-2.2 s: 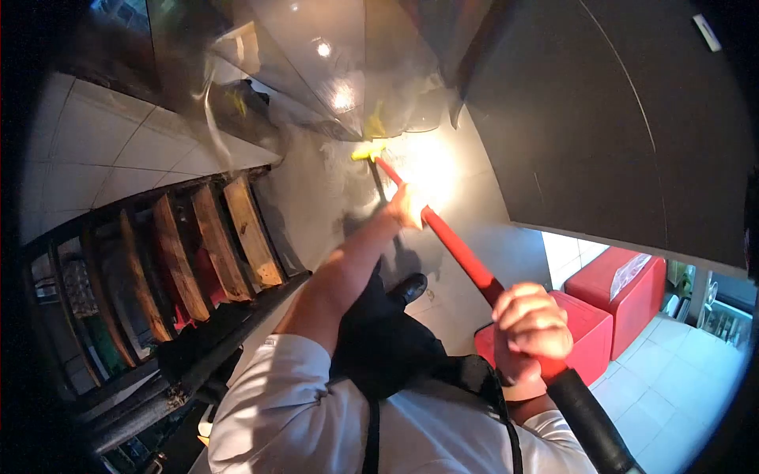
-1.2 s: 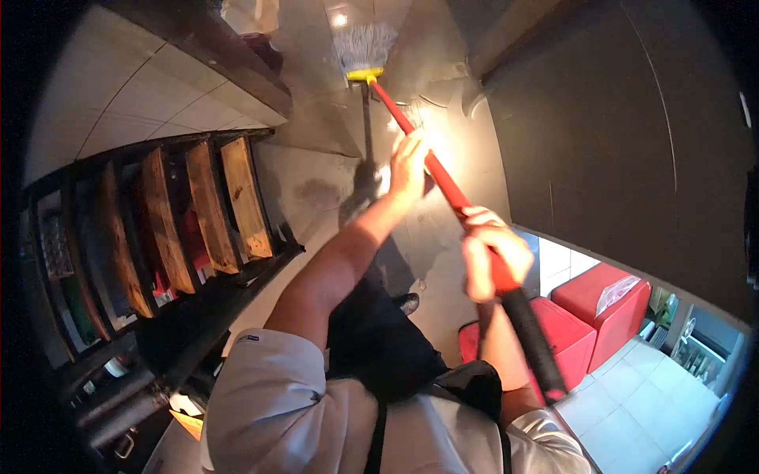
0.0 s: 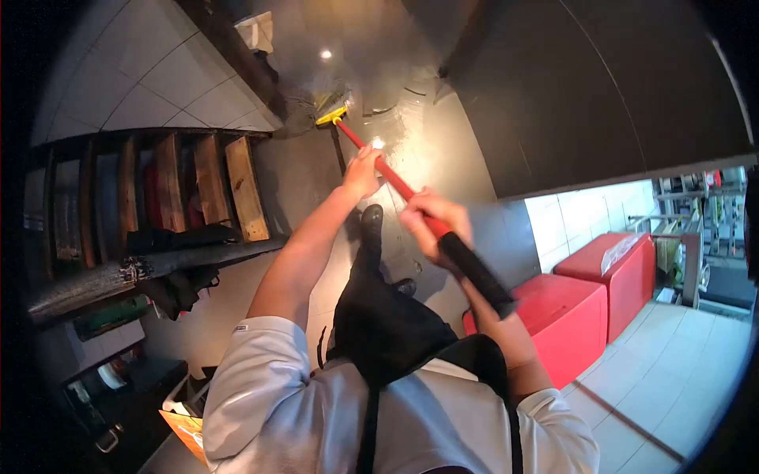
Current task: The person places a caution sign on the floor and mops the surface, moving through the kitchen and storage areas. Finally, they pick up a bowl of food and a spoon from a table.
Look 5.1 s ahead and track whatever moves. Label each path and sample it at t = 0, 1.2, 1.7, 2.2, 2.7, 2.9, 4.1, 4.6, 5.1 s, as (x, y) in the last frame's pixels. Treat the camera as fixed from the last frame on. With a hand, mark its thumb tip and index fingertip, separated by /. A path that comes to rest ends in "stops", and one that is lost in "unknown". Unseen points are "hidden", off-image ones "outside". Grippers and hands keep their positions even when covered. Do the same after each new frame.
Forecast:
red-handled string mop: (389, 175) (474, 178) (557, 317) (531, 203) (472, 140) (418, 131) (481, 175) (477, 234) (427, 396)
left hand: (383, 176)/(381, 158) (460, 183)/(465, 171) (534, 311)/(524, 297) (523, 201)/(516, 196) (484, 160)/(468, 159) (435, 153)/(417, 156) (438, 175)/(431, 183) (447, 218)/(437, 221) (401, 337)/(402, 346)
right hand: (407, 216)/(411, 214) (481, 219)/(486, 221) (625, 406)/(620, 385) (578, 243)/(572, 249) (608, 133)/(581, 160) (560, 73)/(535, 102) (588, 185)/(578, 167) (605, 225)/(589, 223) (527, 469)/(507, 439)

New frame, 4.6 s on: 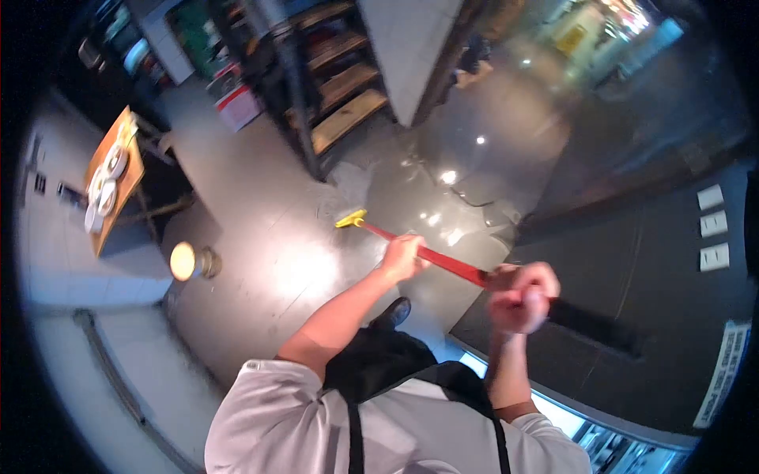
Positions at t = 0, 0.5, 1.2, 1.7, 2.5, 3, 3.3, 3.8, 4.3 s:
red-handled string mop: (436, 258) (278, 297) (191, 151) (161, 100) (148, 52) (143, 41) (136, 40) (121, 50) (120, 45)
left hand: (425, 257)/(419, 248) (309, 270)/(300, 276) (212, 164)/(209, 153) (182, 105)/(178, 110) (159, 56)/(157, 61) (151, 46)/(149, 51) (144, 46)/(141, 50) (129, 56)/(126, 59) (127, 51)/(125, 53)
right hand: (526, 288)/(514, 293) (265, 397)/(288, 360) (182, 145)/(184, 145) (149, 84)/(150, 85) (143, 39)/(143, 40) (138, 31)/(139, 30) (132, 29)/(133, 29) (114, 41)/(115, 41) (116, 35)/(116, 36)

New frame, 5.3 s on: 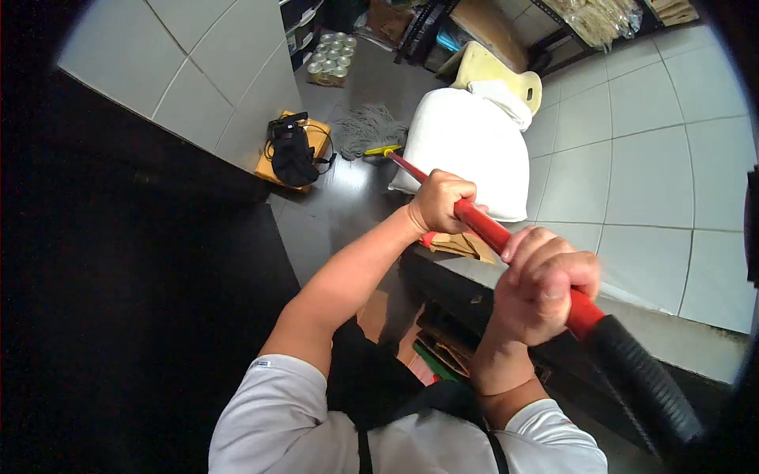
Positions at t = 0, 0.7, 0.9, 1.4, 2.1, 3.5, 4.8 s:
red-handled string mop: (472, 218) (436, 205) (439, 231) (410, 285) (441, 467) outside outside
left hand: (482, 212)/(460, 206) (445, 186)/(427, 188) (445, 208)/(426, 207) (420, 250)/(403, 246) (441, 433)/(434, 432) outside/(395, 471) outside
right hand: (552, 278)/(541, 282) (460, 252)/(459, 252) (500, 299)/(488, 304) (423, 351)/(422, 348) outside outside outside

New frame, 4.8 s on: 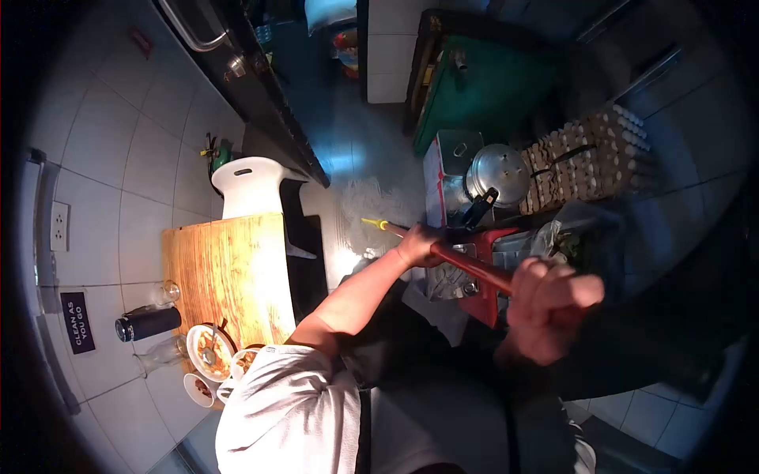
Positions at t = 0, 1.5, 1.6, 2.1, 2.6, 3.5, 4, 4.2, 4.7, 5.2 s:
red-handled string mop: (454, 257) (400, 335) (396, 328) (377, 401) (337, 433) (348, 463) (336, 401) (339, 439) outside (392, 372)
white bowl of meat stew with spoon: (247, 361) (247, 361) (247, 361) (247, 361) (267, 353) (265, 366) (264, 376) stops
left hand: (444, 252)/(440, 246) (395, 294)/(387, 295) (388, 291)/(381, 287) (308, 392)/(294, 384) (281, 385)/(280, 373) (282, 392)/(279, 376) (298, 407)/(284, 389) (357, 430)/(337, 404) (408, 463)/(393, 460) (391, 345)/(394, 333)
right hand: (528, 329)/(538, 310) (451, 419)/(450, 409) (442, 404)/(442, 396) (440, 429)/(436, 420) (392, 460)/(391, 452) outside (376, 427)/(374, 420) (371, 465)/(372, 459) outside (378, 417)/(384, 416)

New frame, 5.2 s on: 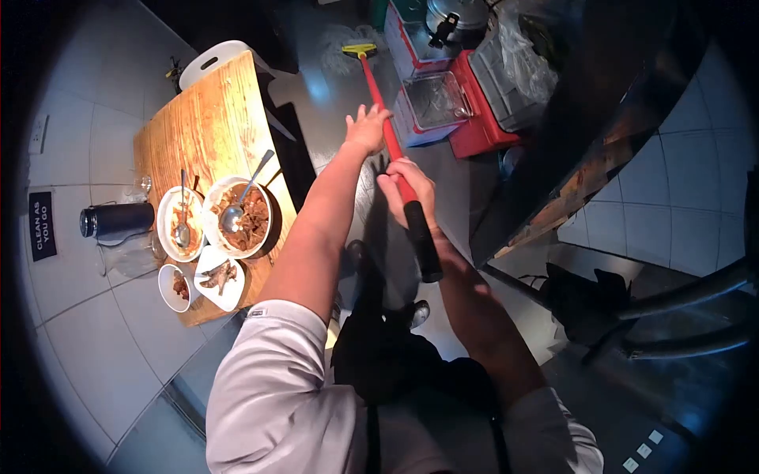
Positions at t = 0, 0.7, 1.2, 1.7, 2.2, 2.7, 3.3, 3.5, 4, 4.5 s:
red-handled string mop: (390, 140) (516, 355) (471, 333) (528, 364) (544, 360) (549, 347) (547, 322) (551, 331) (588, 399) (628, 286)
white bowl of meat stew with spoon: (240, 217) (240, 217) (240, 217) (240, 217) (240, 217) (240, 217) (246, 218) (258, 228) (371, 335) (407, 361)
left hand: (385, 136)/(384, 119) (504, 335)/(494, 334) (450, 296)/(446, 299) (517, 337)/(506, 336) (535, 328)/(529, 326) (282, 252)/(272, 245) (257, 241)/(259, 231) (271, 261)/(272, 245) (368, 376)/(360, 343) (393, 399)/(389, 365)
right hand: (385, 177)/(393, 173) (571, 437)/(568, 426) (510, 410)/(515, 407) (573, 438)/(574, 435) (576, 438)/(576, 435) (597, 401)/(592, 392) (610, 394)/(600, 381) (601, 401)/(593, 386) (622, 434)/(615, 426) (659, 288)/(661, 287)

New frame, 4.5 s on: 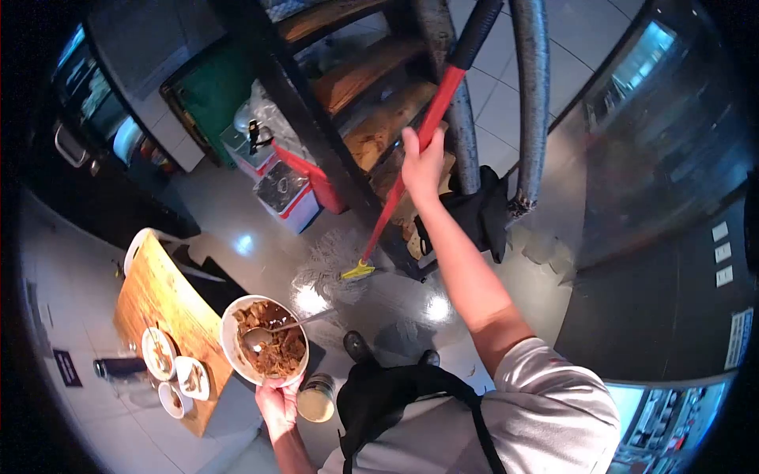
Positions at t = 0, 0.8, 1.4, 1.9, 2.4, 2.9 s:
white bowl of meat stew with spoon: (266, 340) (388, 310) (588, 268) (601, 204) (622, 188) (615, 197)
clear plastic strip curtain: (640, 142) (640, 142) (640, 142) (634, 162) (650, 164) (665, 224)
left hand: (280, 379)/(271, 357) (362, 357)/(357, 334) (558, 268)/(557, 264) (583, 204)/(580, 204) (610, 185)/(605, 188) (605, 196)/(600, 189)
right hand: (404, 131)/(420, 127) (437, 267)/(404, 268) (595, 265)/(577, 256) (612, 165)/(610, 158) (635, 158)/(631, 152) (682, 228)/(683, 220)

